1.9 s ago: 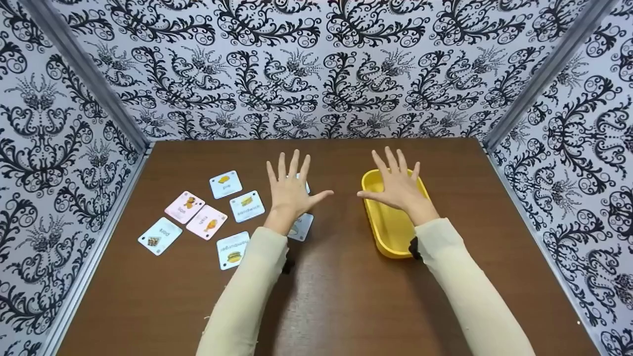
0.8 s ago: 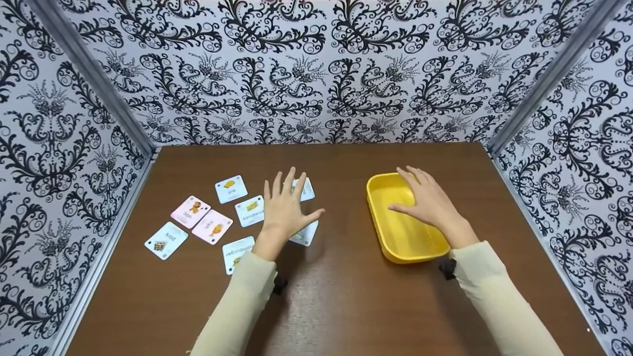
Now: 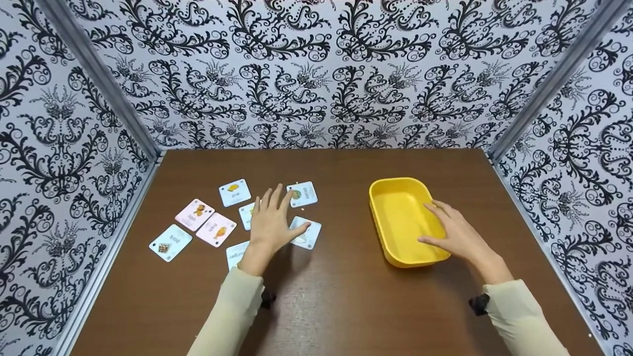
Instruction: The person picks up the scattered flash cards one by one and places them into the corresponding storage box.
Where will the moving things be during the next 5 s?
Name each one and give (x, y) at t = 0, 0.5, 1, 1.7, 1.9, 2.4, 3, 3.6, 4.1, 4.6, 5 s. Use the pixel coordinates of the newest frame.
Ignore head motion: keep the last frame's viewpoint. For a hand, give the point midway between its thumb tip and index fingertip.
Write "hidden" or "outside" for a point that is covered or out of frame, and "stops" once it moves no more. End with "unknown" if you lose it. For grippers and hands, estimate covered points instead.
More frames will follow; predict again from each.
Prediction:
light blue hamburger flash card: (236, 255) (236, 255) (236, 255) (236, 255) (236, 255) (248, 254) (247, 254) (250, 251) (255, 249) (262, 246) (275, 238)
left hand: (303, 210) (292, 219) (280, 227) (255, 246) (247, 253) (237, 260) (233, 255) (233, 255) (239, 252) (246, 249) (258, 242)
right hand: (424, 223) (435, 239) (438, 245) (432, 237) stops

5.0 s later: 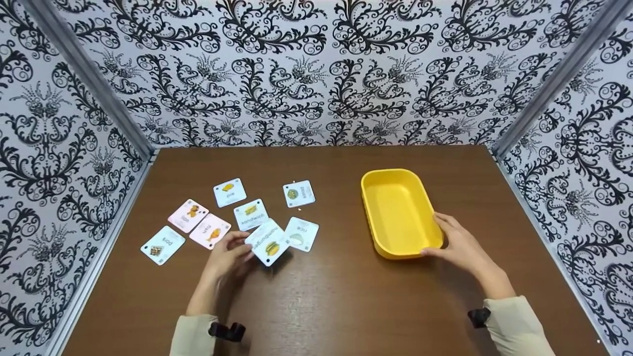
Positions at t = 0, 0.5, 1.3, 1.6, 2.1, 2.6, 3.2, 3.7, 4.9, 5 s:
light blue hamburger flash card: (268, 241) (284, 233) (341, 227) (360, 225) (382, 226) (389, 231) (390, 228) (396, 238) stops
left hand: (252, 244) (268, 236) (325, 229) (344, 226) (368, 226) (376, 230) (379, 227) (377, 229) (328, 227) (322, 227)

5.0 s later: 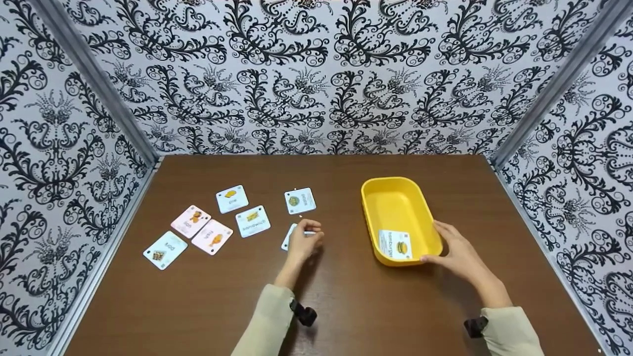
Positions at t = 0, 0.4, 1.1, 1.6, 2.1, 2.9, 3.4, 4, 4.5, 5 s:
light blue rice flash card: (290, 238) (290, 238) (290, 238) (299, 241) (300, 240) (302, 236) (305, 239) (306, 240) (311, 235) (321, 232)
left hand: (323, 233) (304, 233) (289, 238) (296, 243) (298, 244) (303, 248) (302, 243) (300, 240) (305, 239) (314, 236)

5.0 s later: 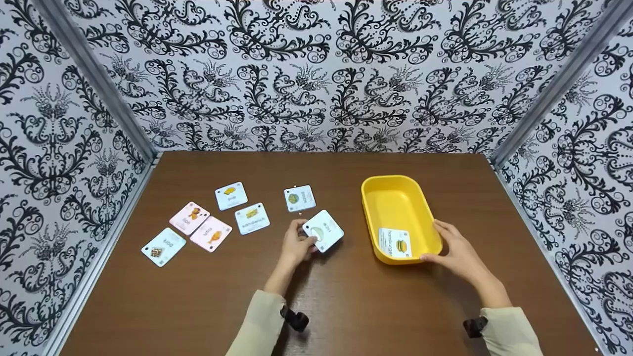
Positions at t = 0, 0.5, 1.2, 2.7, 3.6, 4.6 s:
light blue rice flash card: (322, 230) (336, 228) (356, 226) (380, 235) (384, 235) (389, 238)
left hand: (314, 233) (328, 231) (349, 228) (373, 234) (379, 243) (332, 230)

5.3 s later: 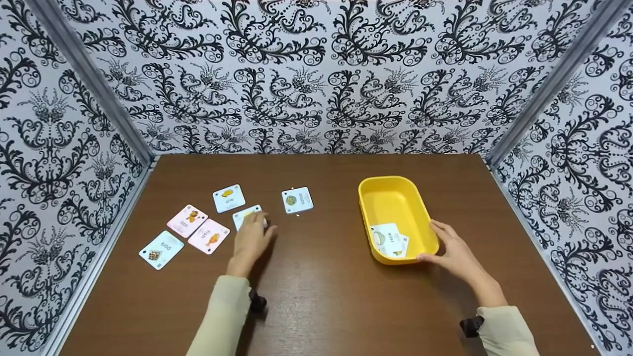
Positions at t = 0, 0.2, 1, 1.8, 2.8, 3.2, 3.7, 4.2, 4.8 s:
light blue sandwich flash card: (247, 217) (247, 217) (256, 222) (260, 225) (272, 228) (281, 228) (299, 226) (322, 223) (354, 223)
left hand: (273, 223) (260, 221) (252, 227) (254, 226) (263, 227) (270, 226) (288, 223) (312, 221) (343, 218)

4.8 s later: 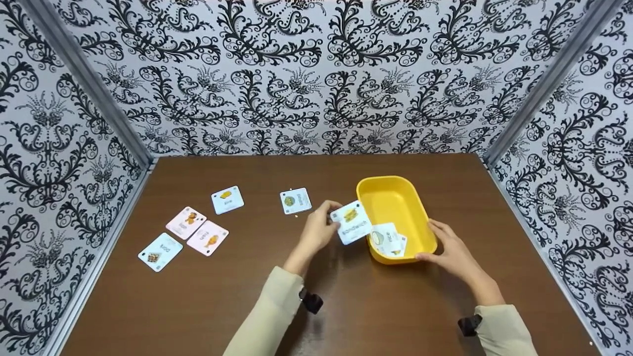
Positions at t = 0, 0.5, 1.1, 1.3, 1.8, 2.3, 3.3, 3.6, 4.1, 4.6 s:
light blue sandwich flash card: (352, 222) (373, 226) (378, 238) (385, 238) stops
left hand: (341, 218) (363, 220) (374, 226) (369, 225) (348, 222) (322, 217) (291, 205) (289, 204) (291, 208) (293, 209)

